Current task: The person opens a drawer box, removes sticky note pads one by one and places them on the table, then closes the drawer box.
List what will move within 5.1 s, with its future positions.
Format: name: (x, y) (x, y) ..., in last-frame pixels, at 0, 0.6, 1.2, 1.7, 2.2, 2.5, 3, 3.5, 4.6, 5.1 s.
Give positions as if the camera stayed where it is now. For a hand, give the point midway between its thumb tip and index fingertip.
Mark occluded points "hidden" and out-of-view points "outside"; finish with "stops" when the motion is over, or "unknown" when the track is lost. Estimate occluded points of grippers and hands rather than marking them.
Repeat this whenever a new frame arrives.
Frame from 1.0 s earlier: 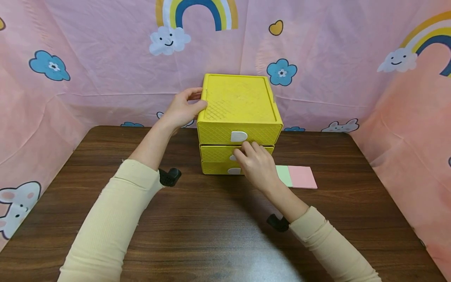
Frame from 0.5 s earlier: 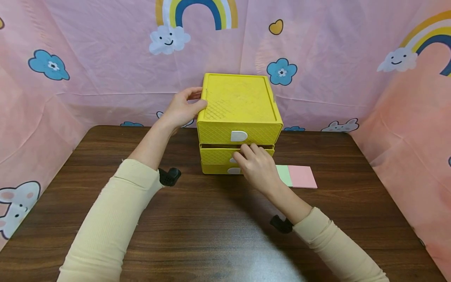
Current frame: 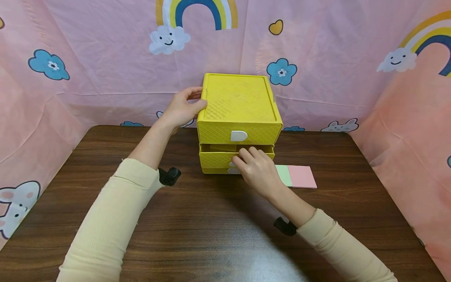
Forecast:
yellow plastic drawer with white handle: (230, 157) (232, 159) (234, 161) (235, 163) (236, 165) (236, 167) (236, 170) (237, 173) (238, 181) (237, 184)
right hand: (232, 158) (232, 164) (229, 170) (231, 175) (232, 179) (232, 183) (233, 189) (233, 199) (231, 214) (233, 219)

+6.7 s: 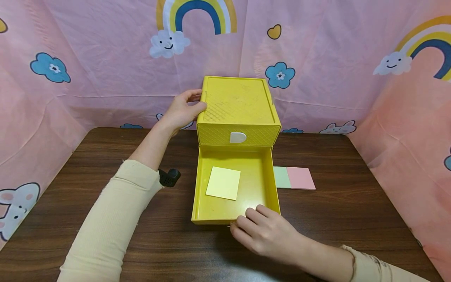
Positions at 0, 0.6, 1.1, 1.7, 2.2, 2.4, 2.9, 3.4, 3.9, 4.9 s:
right hand: (230, 225) (229, 220) (225, 214) (220, 195) (213, 184) (212, 183) (211, 176) (212, 179) (212, 183) (217, 184)

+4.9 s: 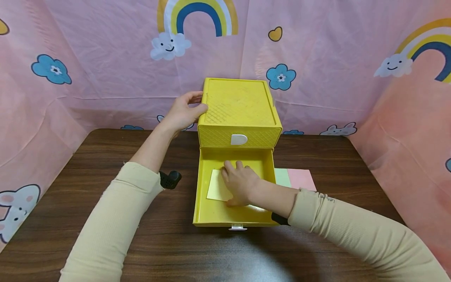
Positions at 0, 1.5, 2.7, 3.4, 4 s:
yellow sticky note pad: (223, 186) (224, 180) (236, 174) (251, 169) (265, 165)
right hand: (218, 186) (220, 179) (232, 173) (246, 168) (259, 165)

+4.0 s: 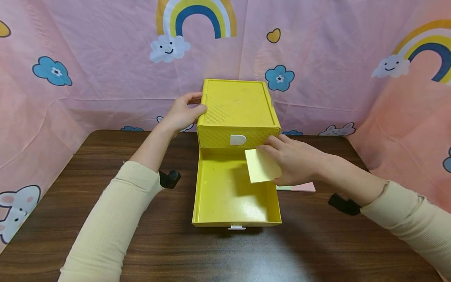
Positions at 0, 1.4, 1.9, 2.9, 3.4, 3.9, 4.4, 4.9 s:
yellow sticky note pad: (264, 164) (293, 163) (298, 164) (309, 169) (314, 173) (319, 175) (323, 178) (324, 180)
right hand: (258, 165) (285, 164) (291, 165) (302, 170) (308, 172) (313, 175) (318, 178) (319, 179)

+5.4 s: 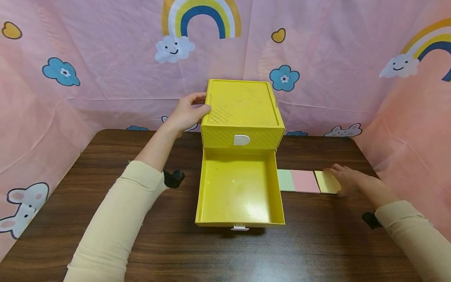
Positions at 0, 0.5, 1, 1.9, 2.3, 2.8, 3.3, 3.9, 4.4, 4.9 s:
right hand: (322, 182) (321, 183) (320, 183) (319, 176) (317, 171) (314, 163) (308, 158) (298, 156) (288, 159) (277, 167)

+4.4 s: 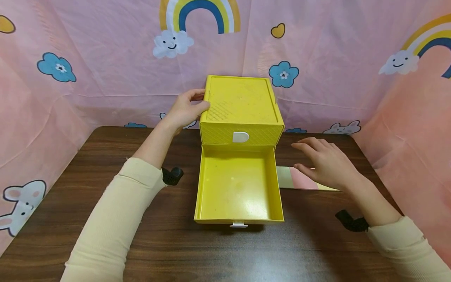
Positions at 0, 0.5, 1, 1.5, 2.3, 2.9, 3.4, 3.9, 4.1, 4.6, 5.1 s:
right hand: (287, 157) (276, 164) (264, 177) (247, 197) (231, 227) (227, 231) (231, 227) stops

